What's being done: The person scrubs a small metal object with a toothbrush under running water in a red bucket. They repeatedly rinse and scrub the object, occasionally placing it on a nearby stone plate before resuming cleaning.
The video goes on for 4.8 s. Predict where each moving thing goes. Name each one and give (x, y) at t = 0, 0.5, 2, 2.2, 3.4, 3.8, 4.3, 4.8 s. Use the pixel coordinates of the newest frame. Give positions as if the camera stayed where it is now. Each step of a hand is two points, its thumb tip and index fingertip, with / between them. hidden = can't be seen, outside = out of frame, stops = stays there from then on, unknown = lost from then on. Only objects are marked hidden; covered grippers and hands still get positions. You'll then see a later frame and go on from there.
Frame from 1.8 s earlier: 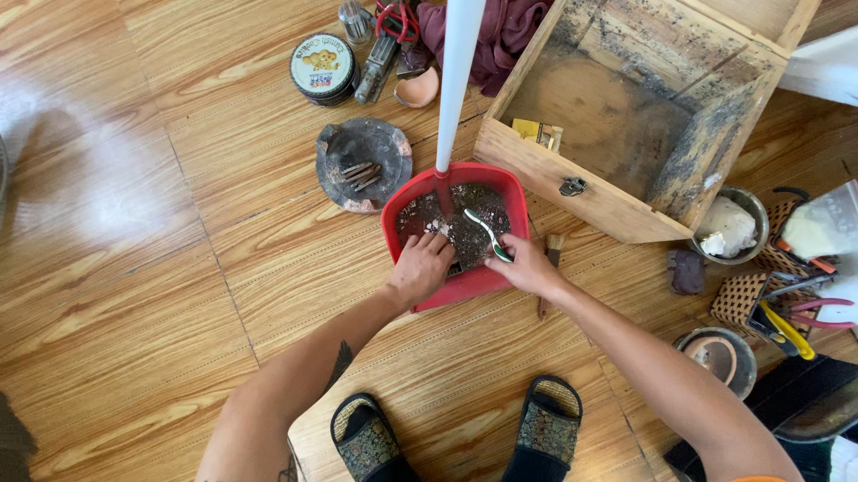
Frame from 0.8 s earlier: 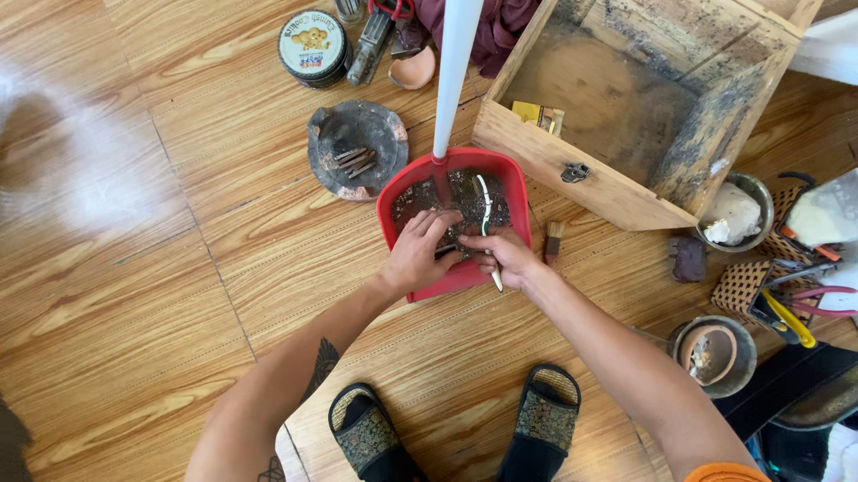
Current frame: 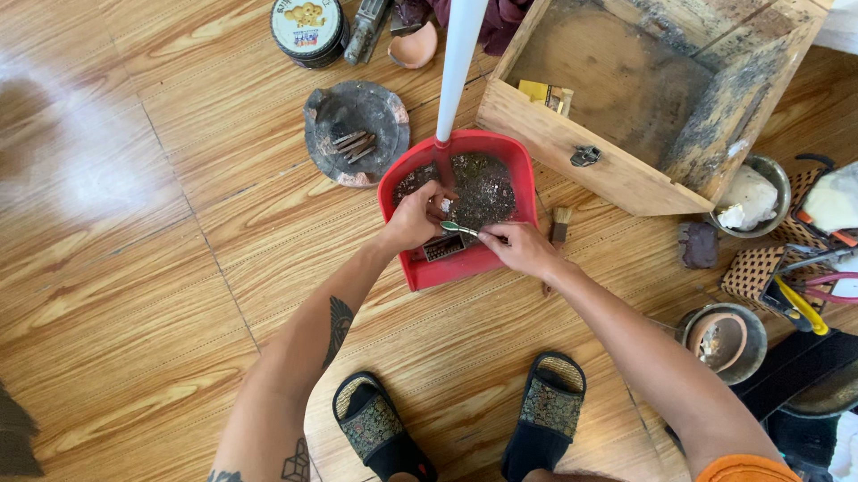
green and white toothbrush: (480, 236) (478, 230) (480, 231) (489, 213) (496, 211) (483, 228) (483, 227) (481, 218)
right hand: (486, 232)/(482, 230) (480, 224)/(474, 222) (484, 227)/(482, 229) (491, 216)/(487, 215) (493, 218)/(489, 215) (488, 230)/(482, 226) (487, 222)/(483, 219) (487, 218)/(483, 212)

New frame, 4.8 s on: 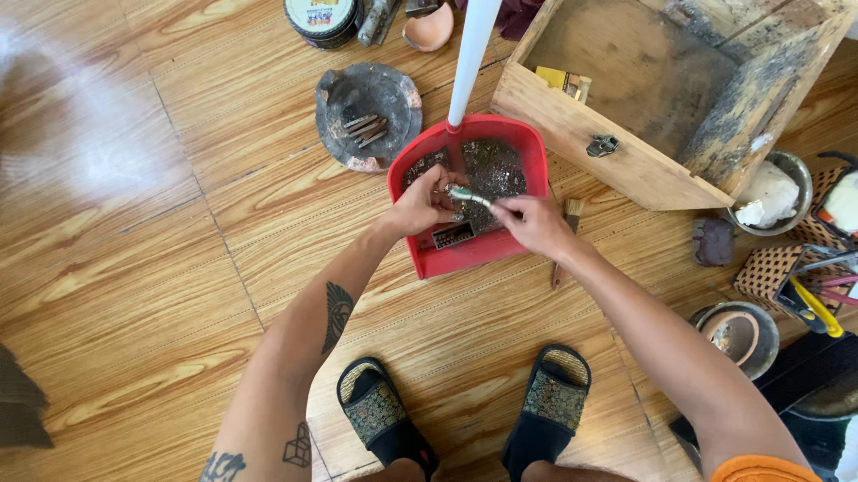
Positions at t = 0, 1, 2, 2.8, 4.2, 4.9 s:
left hand: (456, 218)/(444, 186) (454, 218)/(443, 186) (472, 207)/(445, 187) (466, 211)/(442, 189) (456, 188)/(458, 177) (468, 230)/(451, 193)
right hand: (497, 206)/(493, 201) (498, 202)/(494, 200) (489, 216)/(483, 214) (493, 208)/(490, 205) stops

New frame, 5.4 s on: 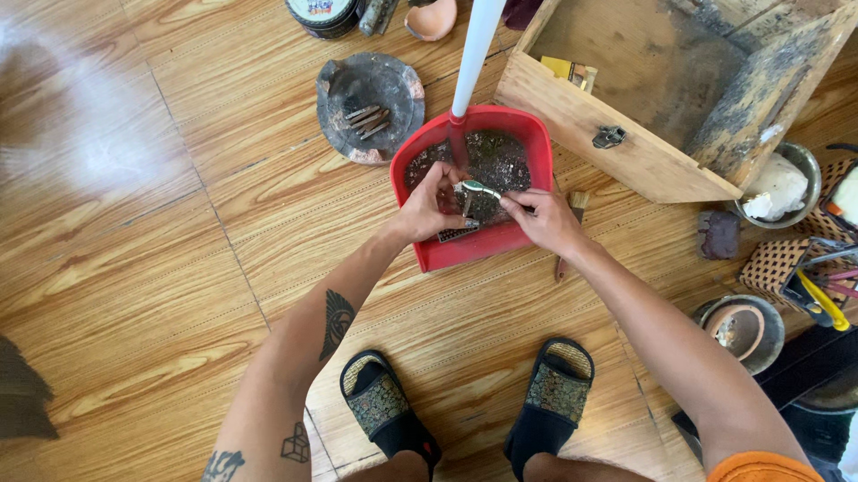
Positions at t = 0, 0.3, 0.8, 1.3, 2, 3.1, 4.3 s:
small metal bar: (466, 205) (465, 205) (463, 207) (463, 206) (457, 196) (456, 190) (463, 195)
left hand: (470, 228)/(457, 184) (462, 224)/(457, 183) (462, 227)/(457, 184) (463, 220)/(455, 177) (460, 217)/(459, 162) (460, 219)/(467, 158) (475, 218)/(462, 153)

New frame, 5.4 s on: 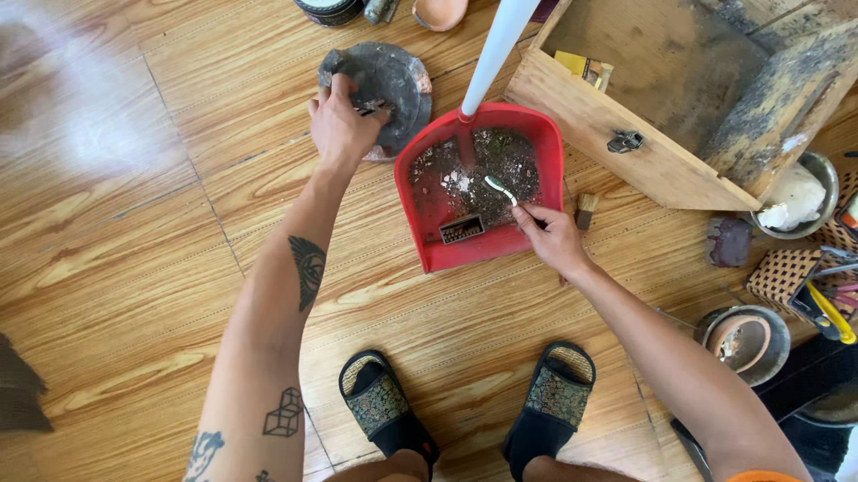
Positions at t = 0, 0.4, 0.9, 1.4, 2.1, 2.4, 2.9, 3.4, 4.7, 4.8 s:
green and white toothbrush: (516, 205) (523, 210) (524, 206) (525, 208) (522, 210) (525, 200) (553, 176) (522, 177) (505, 204) (503, 207)
small metal bar: hidden hidden hidden hidden hidden hidden hidden (470, 186) (453, 190) (454, 196)
left hand: (385, 113)/(357, 89) (378, 108)/(344, 103) (451, 213)/(446, 201) (461, 234)/(462, 228) (464, 233)/(467, 228) (471, 228)/(467, 220) (471, 212)/(460, 209) (481, 179)/(478, 175) (462, 215)/(454, 175) (461, 218)/(455, 180)
right hand: (516, 213)/(514, 207) (521, 221)/(527, 215) (524, 211)/(522, 210) (526, 212)/(523, 218) (523, 214)/(520, 211) (528, 206)/(525, 200) (550, 187)/(544, 184) (495, 202)/(497, 182) (512, 209)/(519, 228) (513, 212)/(502, 210)

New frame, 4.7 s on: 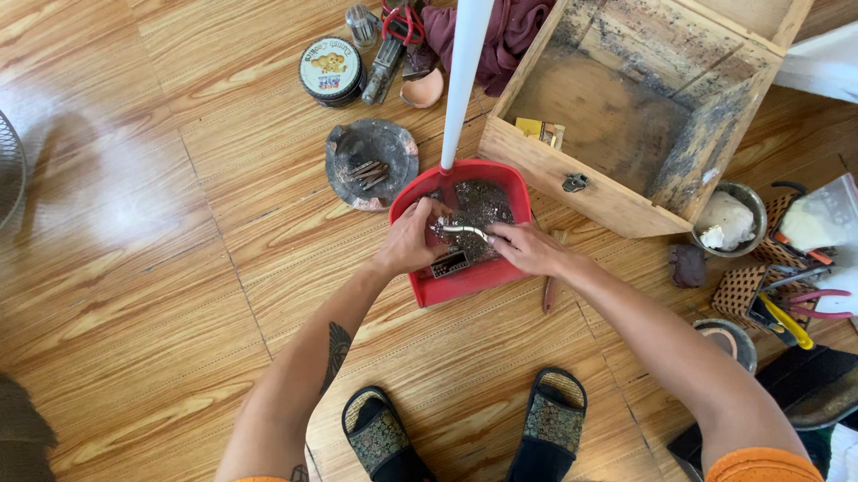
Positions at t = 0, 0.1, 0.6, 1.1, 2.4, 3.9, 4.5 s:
green and white toothbrush: (484, 237) (483, 240) (491, 235) (491, 224) (499, 220) (490, 228) (488, 221)
left hand: (449, 249)/(439, 215) (448, 251)/(441, 219) (449, 256)/(442, 229) (455, 257)/(450, 229) (455, 257)/(446, 228) (454, 250)/(443, 221) (452, 241)/(441, 213)
right hand: (490, 240)/(498, 257) (491, 243)/(483, 244) (500, 234)/(488, 227) (498, 228)/(491, 221) (502, 227)/(494, 219) (494, 225)/(486, 218) (501, 219)/(491, 213)

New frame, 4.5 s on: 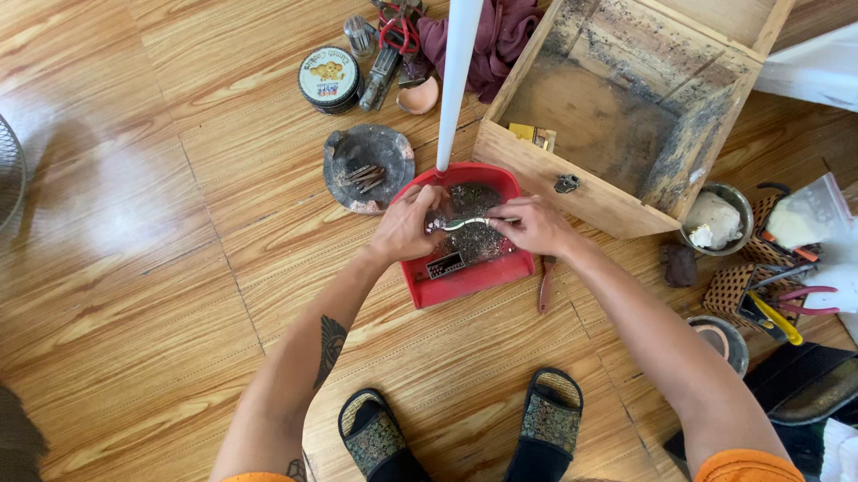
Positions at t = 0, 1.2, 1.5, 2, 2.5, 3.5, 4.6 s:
green and white toothbrush: (483, 221) (489, 207) (487, 211) (487, 215) (500, 214) (488, 233) (487, 235)
right hand: (495, 219)/(485, 213) (493, 219)/(484, 212) (492, 219)/(486, 210) (492, 225)/(483, 219) (504, 223)/(498, 215) (494, 235)/(487, 226) (487, 240)/(484, 230)

